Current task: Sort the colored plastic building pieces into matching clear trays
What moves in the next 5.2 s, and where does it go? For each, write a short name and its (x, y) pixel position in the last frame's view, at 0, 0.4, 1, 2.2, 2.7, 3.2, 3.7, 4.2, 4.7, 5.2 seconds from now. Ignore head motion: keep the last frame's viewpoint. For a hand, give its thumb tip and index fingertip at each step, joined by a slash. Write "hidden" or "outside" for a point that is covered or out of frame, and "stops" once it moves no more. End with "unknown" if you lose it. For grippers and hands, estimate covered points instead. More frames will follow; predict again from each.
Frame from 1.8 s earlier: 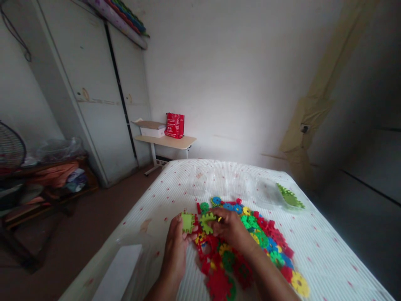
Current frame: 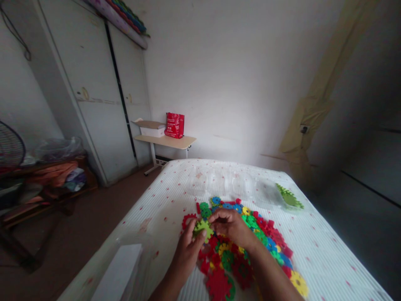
lime green square toothed piece: (202, 230) (202, 231) (202, 230) (193, 224) (201, 230) (206, 235) (208, 235) (218, 233) (296, 182) (289, 193)
lime green open frame piece: hidden hidden hidden (213, 201) (223, 222) (213, 230) (211, 233) (225, 229) (300, 181) (291, 189)
left hand: (205, 229)/(201, 218) (204, 230)/(201, 218) (201, 228)/(198, 218) (194, 220)/(193, 217) (202, 225)/(196, 218) (200, 227)/(202, 223) (212, 237)/(204, 222) (219, 240)/(205, 218) (217, 234)/(203, 216) (212, 234)/(202, 218)
right hand: (210, 228)/(209, 226) (210, 228)/(209, 226) (217, 216)/(216, 217) (217, 201)/(215, 202) (225, 223)/(226, 227) (217, 231)/(212, 227) (215, 241)/(209, 235) (226, 236)/(229, 235) (300, 184)/(300, 184) (293, 186)/(291, 184)

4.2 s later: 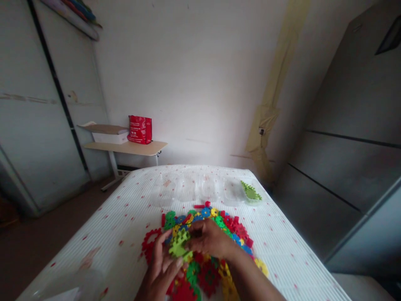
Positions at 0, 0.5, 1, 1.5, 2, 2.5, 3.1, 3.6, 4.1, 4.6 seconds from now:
lime green square toothed piece: (180, 245) (254, 178) (250, 189) hidden hidden hidden hidden hidden hidden hidden
lime green open frame piece: (181, 240) (255, 177) (249, 186) stops
pile of colored plastic building pieces: (204, 253) (204, 253) (204, 253) (203, 252) (204, 251) (203, 256) (205, 259) (203, 260) (203, 261) (203, 267)
left hand: (179, 252)/(168, 231) (177, 246)/(165, 230) (172, 247)/(164, 231) (177, 268)/(173, 235) (174, 273)/(178, 242) (165, 259)/(176, 249) (174, 256)/(173, 237) (174, 278)/(183, 244) (169, 256)/(172, 238) (170, 248)/(166, 229)
right hand: (187, 246)/(191, 244) (257, 180)/(257, 179) (252, 181)/(251, 180) (207, 227)/(207, 210) (190, 268)/(185, 255) (228, 260)/(216, 258) (231, 246)/(229, 226) (214, 267)/(203, 237) (193, 277)/(185, 250) (213, 220)/(210, 216)

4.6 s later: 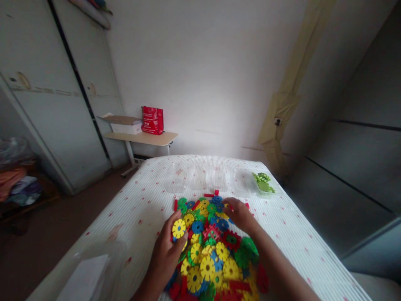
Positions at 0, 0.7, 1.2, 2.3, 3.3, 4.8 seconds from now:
left hand: (183, 231)/(179, 213) (188, 237)/(183, 217) (184, 239)/(182, 212) (177, 228)/(177, 213) unknown
right hand: (224, 209)/(221, 205) (206, 217)/(207, 210) (193, 234)/(184, 226) (204, 258)/(200, 254) (203, 222)/(193, 208) (240, 209)/(237, 200)

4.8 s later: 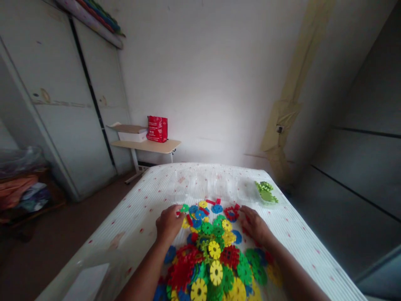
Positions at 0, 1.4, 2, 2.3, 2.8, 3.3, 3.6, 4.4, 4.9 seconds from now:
pile of colored plastic building pieces: (214, 255) (211, 247) (211, 249) (210, 252) (212, 259) (216, 266) (215, 271) (219, 274) (215, 273)
left hand: (181, 213)/(182, 208) (202, 210)/(205, 201) (206, 213)/(210, 200) (206, 216)/(210, 206) (212, 229)/(219, 224) (197, 258)/(196, 260) (171, 282)/(171, 284) (179, 273)/(180, 270) (178, 276)/(178, 272)
right hand: (242, 219)/(238, 209) (221, 211)/(214, 204) (217, 211)/(211, 201) (220, 220)/(210, 209) (226, 236)/(212, 225) (208, 273)/(201, 244) outside/(181, 284) outside/(181, 290) outside/(174, 295)

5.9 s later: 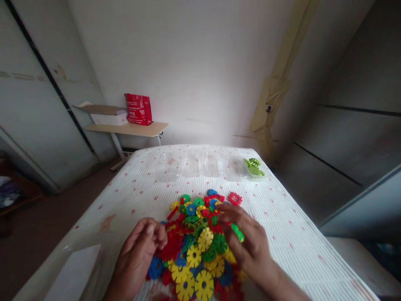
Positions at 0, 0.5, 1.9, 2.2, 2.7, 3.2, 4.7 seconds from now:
pile of colored plastic building pieces: (199, 247) (203, 249) (203, 232) (206, 235) (212, 233) (212, 227) (212, 227)
small red building piece: hidden hidden hidden hidden (246, 213) (247, 211) (256, 205)
left hand: (155, 225)/(156, 235) (163, 232)/(161, 217) (191, 237)/(191, 215) (184, 232)/(185, 215) (181, 229)/(186, 215) (166, 220)/(166, 209) (168, 221)/(169, 210)
right hand: (228, 231)/(219, 223) (259, 270)/(250, 246) (223, 214)/(222, 198) (247, 201)/(239, 196) (239, 222)/(237, 215) (249, 219)/(247, 216) (246, 205)/(244, 203)

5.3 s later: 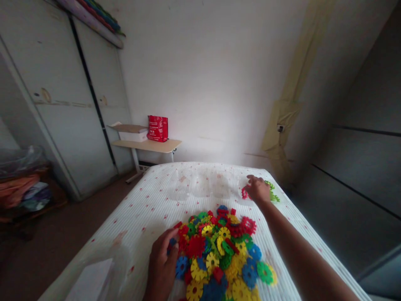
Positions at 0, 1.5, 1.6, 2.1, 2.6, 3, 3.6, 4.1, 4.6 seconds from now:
lime green open frame piece: (204, 219) (204, 219) (204, 219) (205, 219) (208, 219) (219, 223) (228, 232) (235, 228) (273, 187)
left hand: (175, 243)/(177, 230) (212, 246)/(213, 244) (210, 245)/(211, 246) (201, 217)/(200, 221) (203, 218)/(204, 217) (214, 221)/(214, 218) (218, 228)/(220, 223) (212, 233)/(217, 227) (207, 237)/(210, 238)
right hand: (244, 181)/(246, 176) (256, 230)/(254, 232) (255, 230)/(253, 231) (255, 230)/(252, 230) (256, 232)/(254, 234) (241, 228)/(237, 225) (230, 234)/(235, 232) (240, 228)/(245, 226) (274, 183)/(281, 186)

